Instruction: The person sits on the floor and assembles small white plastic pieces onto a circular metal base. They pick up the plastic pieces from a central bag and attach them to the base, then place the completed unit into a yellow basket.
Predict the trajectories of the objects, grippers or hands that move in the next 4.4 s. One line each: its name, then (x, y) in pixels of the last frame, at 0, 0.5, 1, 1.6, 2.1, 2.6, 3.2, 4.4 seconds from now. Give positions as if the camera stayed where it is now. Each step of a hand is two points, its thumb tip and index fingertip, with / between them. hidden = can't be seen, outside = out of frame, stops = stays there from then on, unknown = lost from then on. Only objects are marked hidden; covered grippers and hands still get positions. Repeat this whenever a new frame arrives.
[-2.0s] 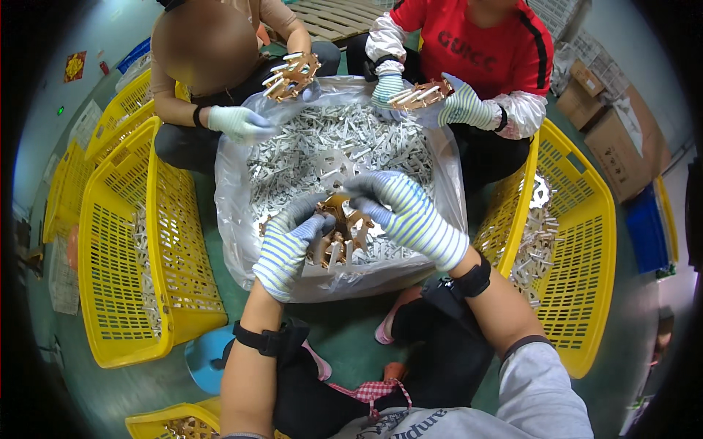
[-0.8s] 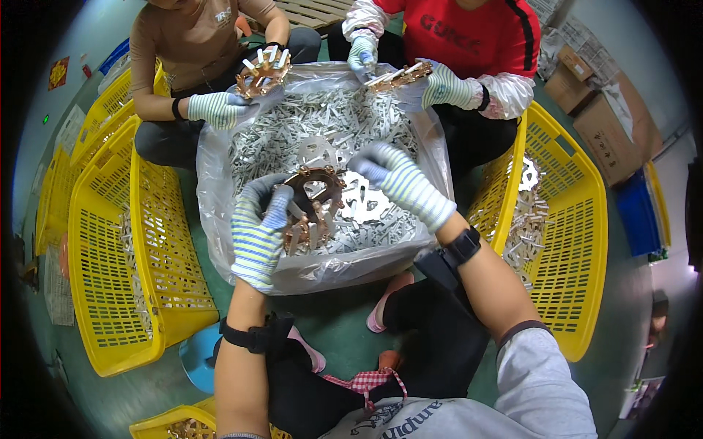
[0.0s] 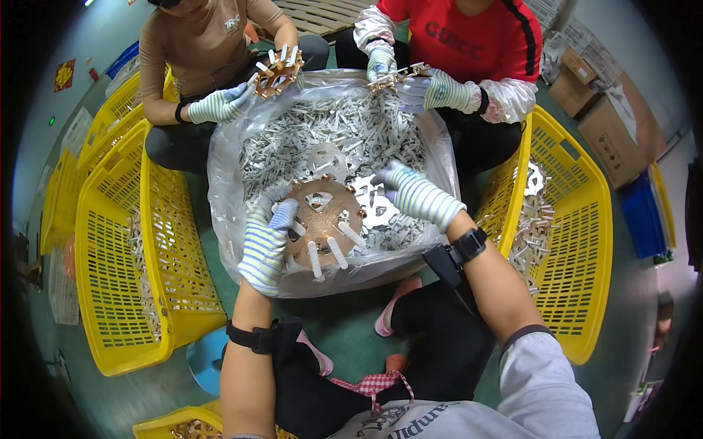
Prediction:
round copper-colored metal base: (322, 223) (337, 231) (336, 226) (336, 225) (331, 219) (325, 229) stops
small white plastic piece: hidden (328, 197) (325, 197) (324, 201) (323, 203) (307, 222) (307, 227) (306, 229)
left hand: (292, 202)/(292, 191) (321, 212)/(318, 188) (316, 215)/(318, 189) (328, 211)/(322, 191) (309, 198)/(306, 192) (299, 201)/(298, 195) (300, 204)/(302, 193) (296, 211)/(297, 192)
right hand: (384, 194)/(372, 185) (342, 207)/(329, 190) (337, 214)/(333, 200) (332, 223)/(329, 206) (360, 178)/(355, 171) (398, 243)/(392, 238) (398, 229)/(394, 225) (409, 227)/(405, 219)

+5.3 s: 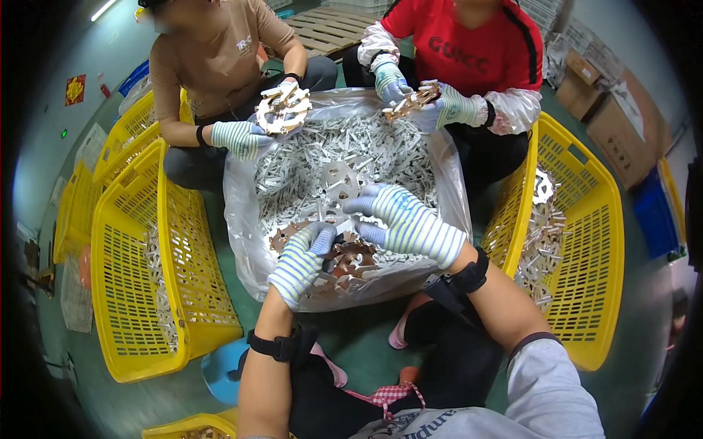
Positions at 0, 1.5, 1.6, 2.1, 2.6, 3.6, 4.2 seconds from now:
round copper-colored metal base: (347, 259) (329, 234) (330, 235) (337, 234) (352, 273) (340, 238) (339, 238)
left hand: (334, 229)/(338, 232) (339, 237)/(332, 213) (342, 236)/(332, 215) (325, 224)/(321, 212) (335, 234)/(338, 227) (320, 228)/(316, 208) (329, 236)/(327, 210)
right hand: (362, 227)/(355, 212) (346, 238)/(341, 224) (347, 239)/(340, 227) (368, 200)/(357, 202) (351, 233)/(337, 234) (351, 231)/(349, 218) (348, 239)/(344, 225)

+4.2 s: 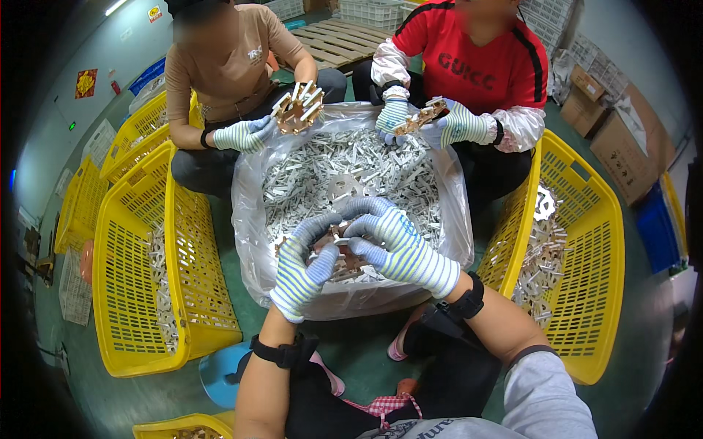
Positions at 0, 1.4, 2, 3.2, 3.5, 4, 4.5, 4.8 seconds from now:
round copper-colored metal base: (345, 248) (349, 250) (351, 245) (355, 227) (354, 227) (354, 221) (356, 210) (352, 208)
small white plastic piece: (343, 240) (332, 214) (337, 204) (349, 181) (349, 181) (355, 172) (362, 163) (356, 162)
left hand: (336, 246)/(334, 220) (309, 225)/(316, 215) (317, 231)/(317, 223) (322, 238)/(323, 226) (321, 236)/(320, 225) (320, 234)/(304, 204) (325, 237)/(324, 224) (318, 233)/(318, 220)
right hand: (354, 249)/(350, 236) (371, 228)/(354, 203) (376, 216)/(361, 196) (386, 197)/(373, 178) (387, 198)/(373, 179) (392, 191)/(379, 175) (394, 187)/(383, 170) (393, 186)/(392, 161)

